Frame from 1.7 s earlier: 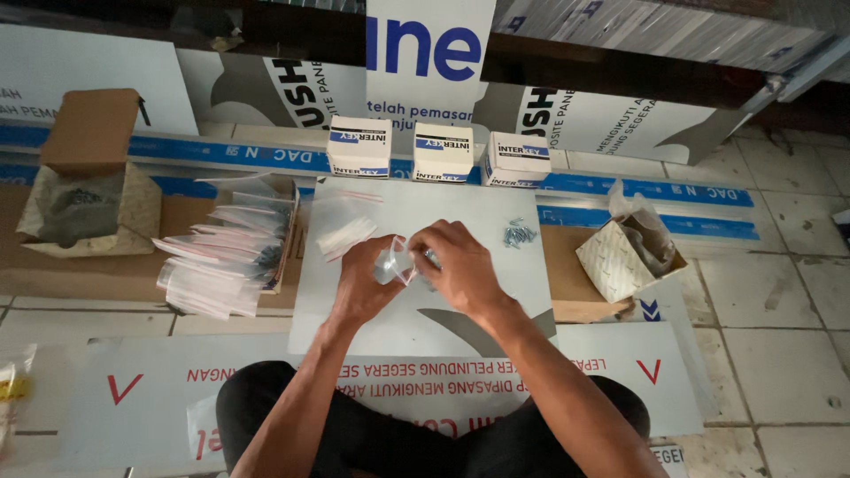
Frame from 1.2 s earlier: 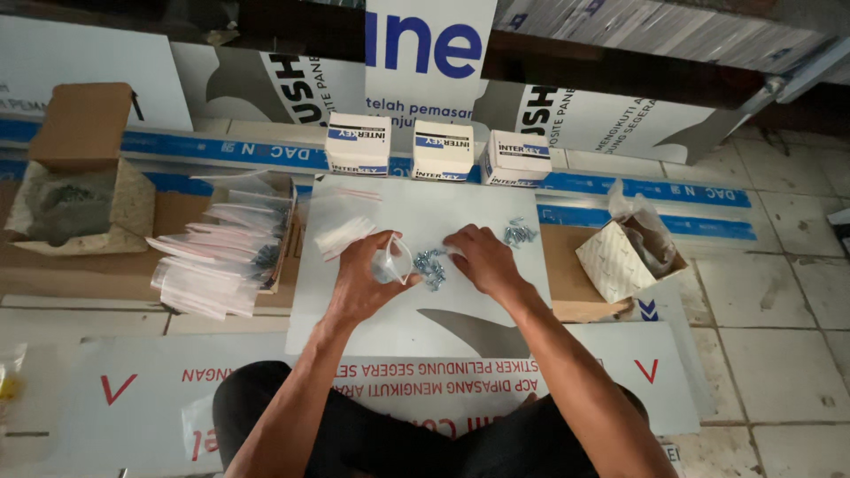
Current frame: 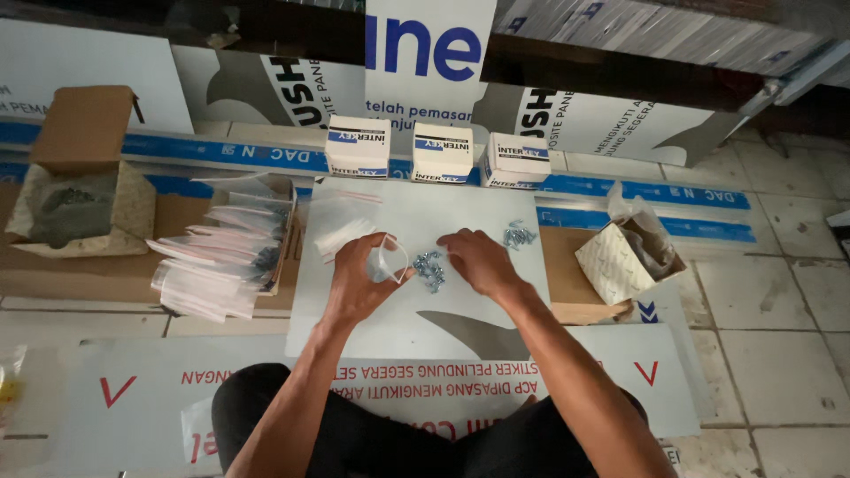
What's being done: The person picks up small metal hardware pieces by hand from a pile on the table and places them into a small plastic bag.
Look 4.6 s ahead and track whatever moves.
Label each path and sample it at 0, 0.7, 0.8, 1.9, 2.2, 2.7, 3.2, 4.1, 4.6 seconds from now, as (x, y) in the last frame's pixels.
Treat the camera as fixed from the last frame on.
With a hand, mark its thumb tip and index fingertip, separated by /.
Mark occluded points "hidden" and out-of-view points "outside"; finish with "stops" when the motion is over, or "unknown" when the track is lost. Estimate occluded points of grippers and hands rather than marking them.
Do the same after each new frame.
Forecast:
small clear zip bag: (388, 262) (393, 260) (394, 260) (383, 262) (388, 261) (368, 254) (372, 254) (378, 260) (379, 259)
left hand: (412, 273)/(394, 242) (416, 272)/(400, 240) (417, 271)/(399, 240) (408, 270)/(389, 239) (407, 273)/(389, 237) (399, 262)/(372, 234) (402, 261)/(370, 235) (405, 270)/(377, 241) (405, 268)/(379, 241)
right hand: (452, 254)/(441, 248) (431, 235)/(428, 229) (418, 242)/(417, 236) (444, 242)/(447, 236) (402, 248)/(399, 242) (477, 261)/(474, 256) (461, 282)/(452, 268) (464, 258)/(463, 255) (452, 261)/(457, 258)

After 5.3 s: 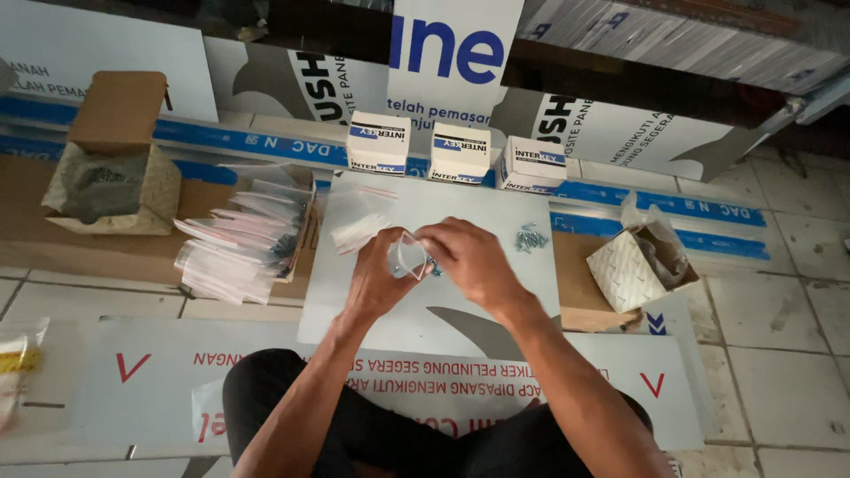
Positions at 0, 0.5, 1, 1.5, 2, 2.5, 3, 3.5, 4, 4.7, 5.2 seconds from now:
right hand: (420, 239)/(414, 232) (476, 279)/(469, 275) (455, 252)/(457, 247) (485, 256)/(484, 256) (478, 272)/(479, 268) (426, 244)/(423, 236) (468, 276)/(459, 265) (458, 255)/(461, 248) (466, 239)/(466, 232) (463, 248)/(468, 243) (462, 242)/(466, 241)

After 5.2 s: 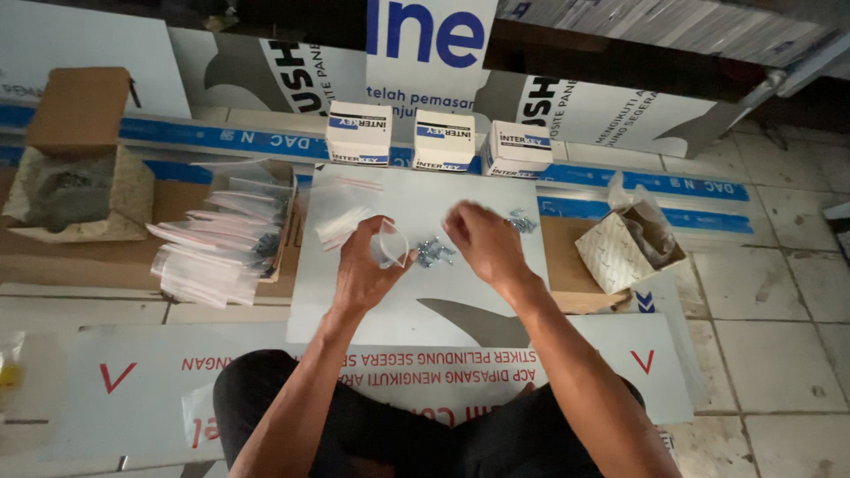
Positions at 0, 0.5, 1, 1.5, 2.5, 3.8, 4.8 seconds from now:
right hand: (447, 232)/(451, 231) (457, 262)/(455, 260) (412, 245)/(412, 234) (460, 258)/(457, 246) (455, 235)/(455, 232) (434, 236)/(436, 235) (461, 250)/(460, 250)

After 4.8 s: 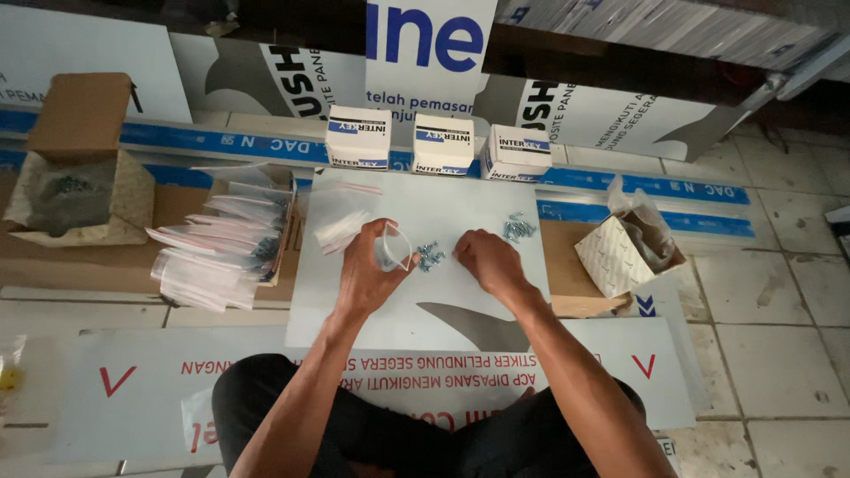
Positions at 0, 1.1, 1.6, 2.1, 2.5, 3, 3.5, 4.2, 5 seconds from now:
small clear zip bag: (393, 248) (393, 247) (395, 248) (395, 245) (425, 237) (442, 232) (455, 238) (452, 244) (450, 251)
left hand: (417, 258)/(392, 226) (418, 256)/(392, 224) (418, 255)/(396, 227) (415, 254)/(387, 224) (413, 222)/(418, 216) (438, 222)/(435, 219) (449, 217)/(448, 215) (446, 228)/(442, 230) (449, 235)/(447, 230)
right hand: (460, 253)/(460, 253) (455, 260)/(453, 255) (414, 243)/(415, 237) (419, 249)/(420, 250) (436, 220)/(436, 217) (470, 217)/(466, 217) (470, 229)/(471, 221) (466, 237)/(468, 227) (475, 241)/(472, 241)

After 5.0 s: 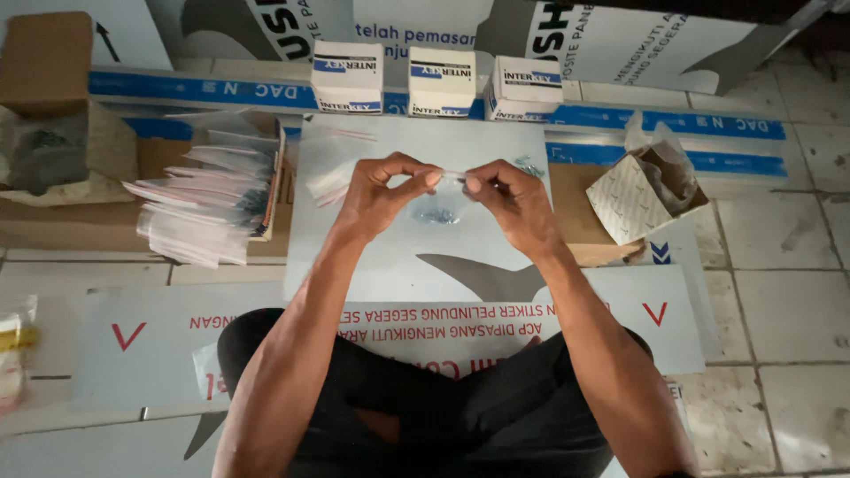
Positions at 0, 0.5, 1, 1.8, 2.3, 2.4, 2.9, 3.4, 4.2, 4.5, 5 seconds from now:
small clear zip bag: (444, 197) (430, 192) (427, 217) (210, 111) (229, 131) (230, 127) (241, 123) (251, 134) hidden hidden hidden
small clear zip bag: hidden hidden hidden hidden hidden hidden hidden hidden hidden (344, 175) (329, 159)
left hand: (441, 179)/(439, 173) (421, 169)/(431, 172) (417, 205)/(424, 201) (211, 104)/(214, 103) (229, 124)/(214, 135) (219, 95)/(218, 139) (244, 88)/(234, 125) (242, 132)/(252, 131) (257, 110)/(254, 90) (335, 187)/(334, 175) (320, 163)/(326, 165)
right hand: (471, 184)/(468, 185) (464, 187)/(458, 182) (448, 205)/(444, 201) (540, 239)/(527, 227) (529, 242)/(518, 232) (530, 243)/(519, 230) (526, 244)/(514, 234) (522, 247)/(512, 233) (520, 249)/(508, 236) (519, 246)/(509, 238) (516, 242)/(506, 237)

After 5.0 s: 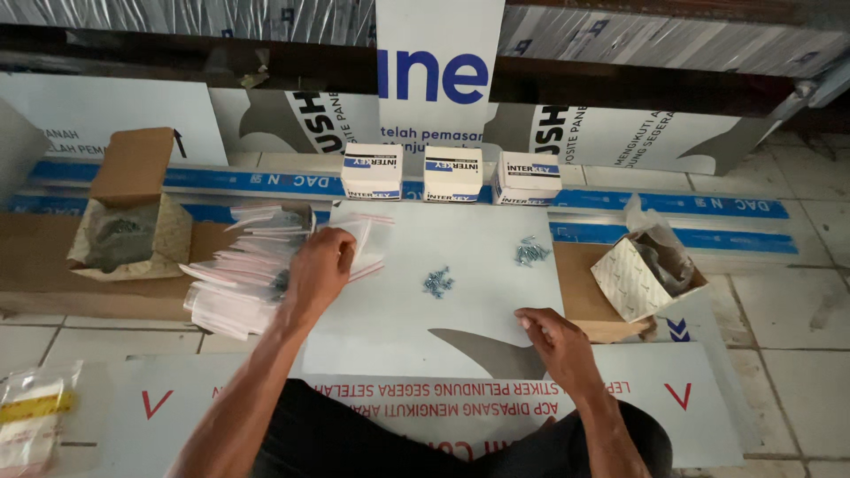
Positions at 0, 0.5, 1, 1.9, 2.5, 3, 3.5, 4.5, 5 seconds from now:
small clear zip bag: (355, 242) (444, 293) (453, 305) (473, 306) (466, 299) (479, 294) (459, 296) (457, 305) (454, 292)
left hand: (347, 245)/(351, 247) (439, 311)/(439, 309) (445, 312)/(445, 304) (470, 323)/(469, 311) (464, 320)/(465, 309) (461, 317)/(464, 314) (454, 305)/(455, 302) (460, 294)/(458, 290) (454, 298)/(456, 293)
right hand: (524, 319)/(515, 314) (446, 303)/(456, 298) (462, 309)/(460, 317) (469, 316)/(468, 309) (467, 314)/(464, 311) (465, 316)/(464, 315) (459, 303)/(463, 301) stops

